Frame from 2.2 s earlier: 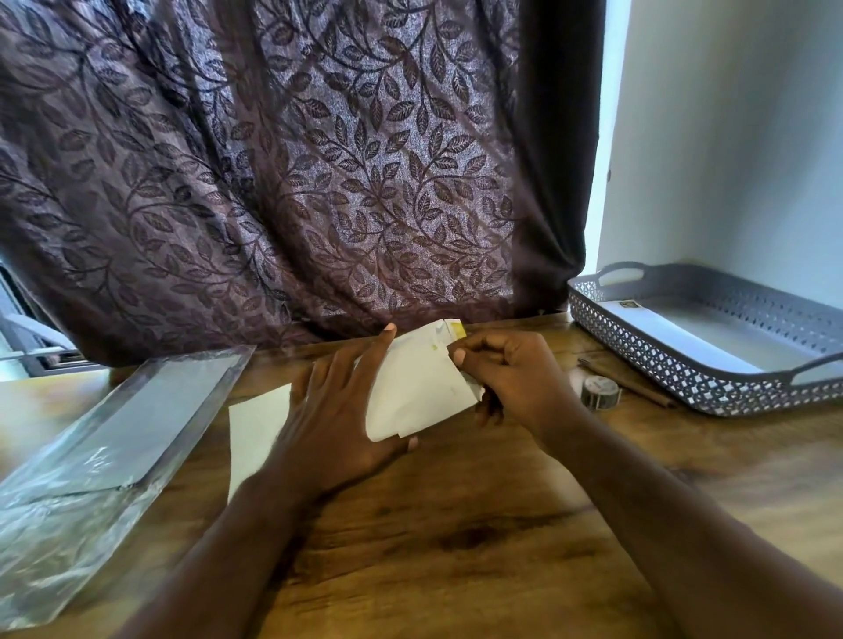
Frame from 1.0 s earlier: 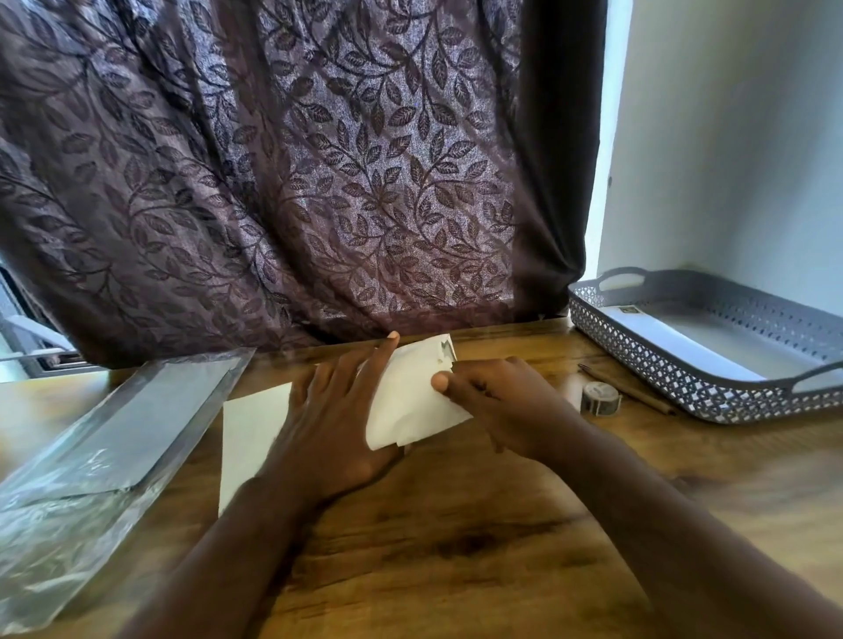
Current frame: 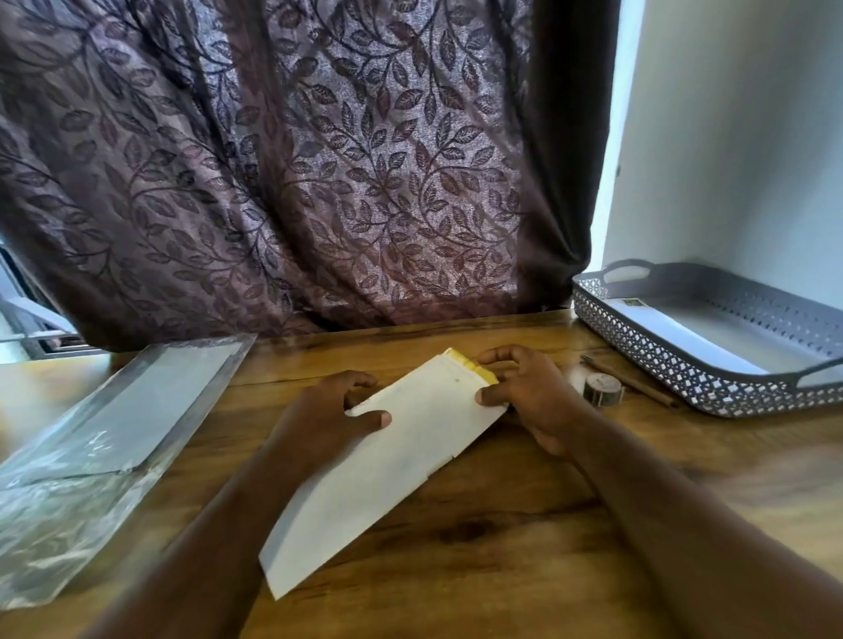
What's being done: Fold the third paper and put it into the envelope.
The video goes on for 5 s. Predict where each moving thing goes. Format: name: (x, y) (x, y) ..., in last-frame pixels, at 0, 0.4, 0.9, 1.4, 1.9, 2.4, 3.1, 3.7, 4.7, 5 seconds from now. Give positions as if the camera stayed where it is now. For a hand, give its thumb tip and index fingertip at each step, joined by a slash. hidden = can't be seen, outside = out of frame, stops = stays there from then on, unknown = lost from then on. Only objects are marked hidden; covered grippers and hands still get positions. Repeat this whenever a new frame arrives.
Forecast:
white envelope: (379, 461) (432, 499) (410, 520) (394, 522) (410, 531) (408, 536) (380, 539) (389, 518) (395, 504) (403, 453)
left hand: (390, 413)/(375, 378) (415, 397)/(414, 379) (408, 401)/(409, 386) (407, 398)/(407, 393) (418, 394)/(417, 394) (419, 417)/(421, 395) (403, 398)/(398, 392) (395, 389)/(391, 385) (400, 386)/(410, 382) (406, 402)/(412, 397)
right hand: (472, 401)/(476, 364) (468, 378)/(471, 363) (441, 384)/(433, 390) (430, 398)/(432, 402) (420, 411)/(432, 411) (419, 398)/(420, 404) (432, 405)/(425, 413) (444, 405)/(429, 404) (450, 390)/(445, 391) (502, 345)/(487, 351)

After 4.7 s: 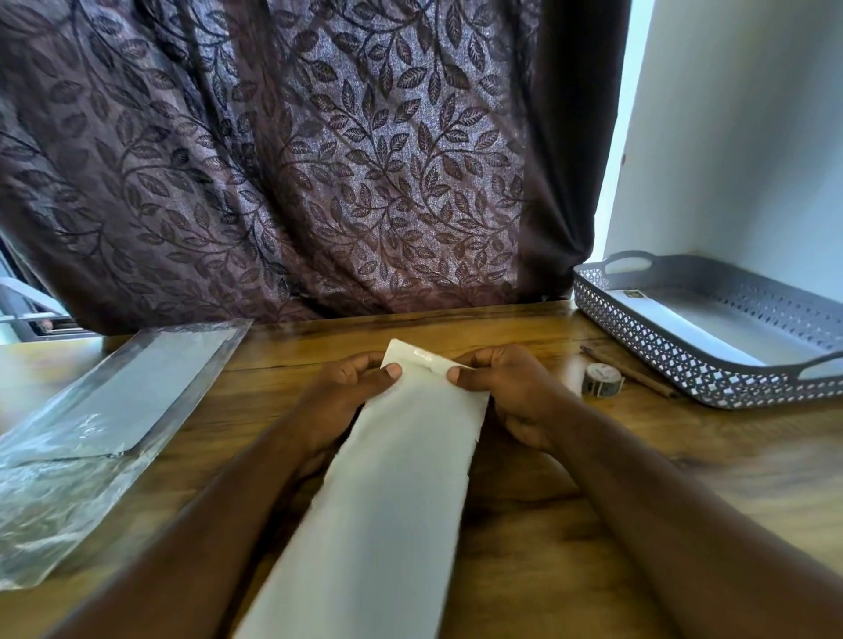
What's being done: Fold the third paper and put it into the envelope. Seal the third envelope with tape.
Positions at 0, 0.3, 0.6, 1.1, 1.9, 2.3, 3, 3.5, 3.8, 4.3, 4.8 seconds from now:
white envelope: (393, 490) (400, 438) (384, 378) (435, 471) (446, 484) stops
small roll of patterned tape: (602, 381) (602, 381) (602, 381) (602, 381) (602, 381) (604, 383) (505, 395) (492, 395) (492, 393) (488, 403) (521, 383)
left hand: (399, 372)/(408, 368) (404, 389)/(410, 384) unknown
right hand: (449, 378)/(443, 379) (502, 333)/(487, 339) (470, 309)/(435, 319) (457, 375)/(470, 379) (614, 360)/(598, 353) (636, 397)/(603, 374) (516, 413)/(512, 400) (508, 413)/(500, 399) (507, 410)/(505, 396) (499, 416)/(506, 405) (522, 392)/(534, 380)

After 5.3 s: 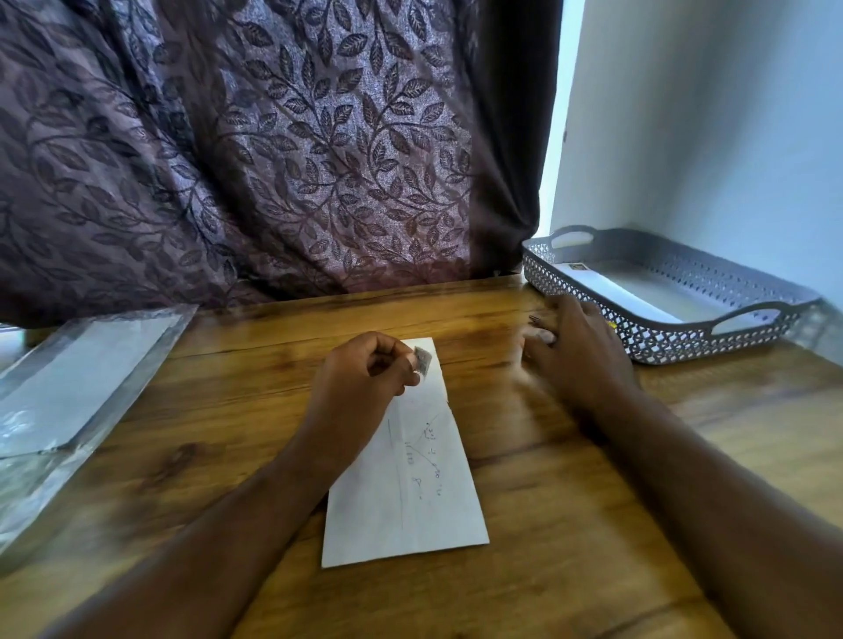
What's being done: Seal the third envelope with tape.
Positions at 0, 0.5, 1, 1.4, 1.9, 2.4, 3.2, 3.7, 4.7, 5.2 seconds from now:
white envelope: (402, 448) (402, 448) (397, 446) (384, 472) (391, 473) stops
small piece of patterned tape: (421, 360) (419, 358) (430, 377) (420, 401) (423, 346) (407, 366) (401, 368) (408, 367) stops
left hand: (410, 356)/(413, 360) (410, 350)/(408, 354) (364, 354)/(372, 343) (413, 392)/(394, 361) (420, 404)/(393, 368) (416, 401)/(392, 346) (416, 395)/(404, 368) (411, 391)/(404, 370) (414, 395)/(403, 373) (414, 393)/(402, 361)
right hand: (524, 338)/(546, 306) (414, 360)/(433, 366) (430, 371)/(430, 376) (420, 390)/(424, 392) (421, 339)/(430, 354) (396, 357)/(420, 365) (393, 364)/(412, 355) (410, 357)/(417, 354) (401, 349)/(422, 348) (424, 368)/(424, 354)

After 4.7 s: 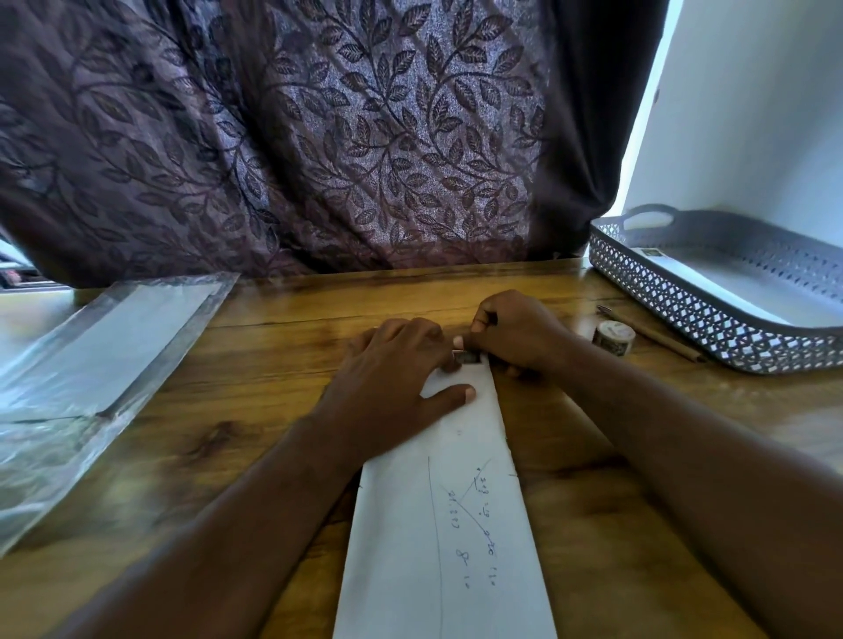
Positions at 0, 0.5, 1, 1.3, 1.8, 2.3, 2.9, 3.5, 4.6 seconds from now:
white envelope: (440, 477) (440, 477) (440, 477) (440, 477) (440, 477) (433, 481) (467, 468) (482, 400) (581, 300)
small piece of patterned tape: (466, 356) (467, 357) (467, 356) (467, 356) (470, 356) (465, 355) (457, 338) (477, 275) (514, 206)
left hand: (471, 389)/(457, 362) (471, 387)/(456, 348) (474, 386)/(460, 353) (474, 388)/(460, 359) (473, 388)/(457, 358) (458, 377)/(446, 346) (386, 347)/(378, 346) (437, 351)/(431, 333) (519, 322)/(528, 337)
right hand: (454, 334)/(476, 334) (478, 357)/(478, 341) (465, 342)/(481, 336) (475, 355)/(477, 340) (477, 347)/(483, 335) (502, 351)/(492, 342) (469, 385)/(469, 325) (489, 327)/(499, 319) (695, 337)/(681, 338)

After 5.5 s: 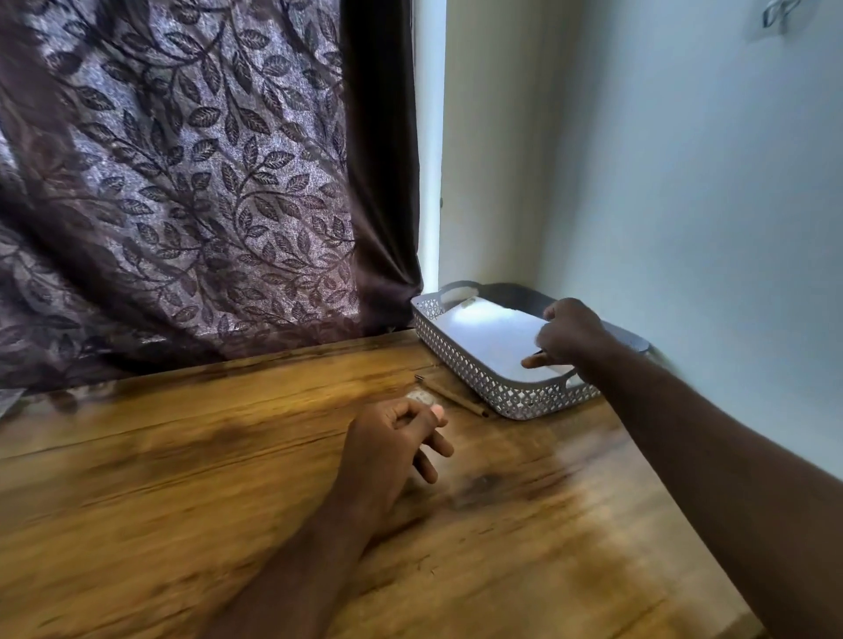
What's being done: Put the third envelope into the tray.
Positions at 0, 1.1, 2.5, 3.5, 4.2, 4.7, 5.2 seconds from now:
small roll of patterned tape: (419, 399) (418, 404) (440, 415) (506, 460) (518, 452) (569, 437) (606, 414)
brown pen: (453, 395) (428, 379) (491, 444) (574, 416) (590, 418) (583, 417) (577, 416)
left hand: (437, 406)/(443, 424) (415, 415)/(389, 378) (464, 430)/(449, 394) (531, 497)/(529, 438) (547, 485)/(535, 429) (561, 471)/(569, 402) (558, 459)/(560, 425)
right hand: (546, 341)/(545, 332) (442, 405)/(433, 382) (512, 452)/(503, 440) (593, 408)/(584, 408) (599, 412)/(610, 417) (574, 459)/(575, 426) (593, 417)/(623, 418)

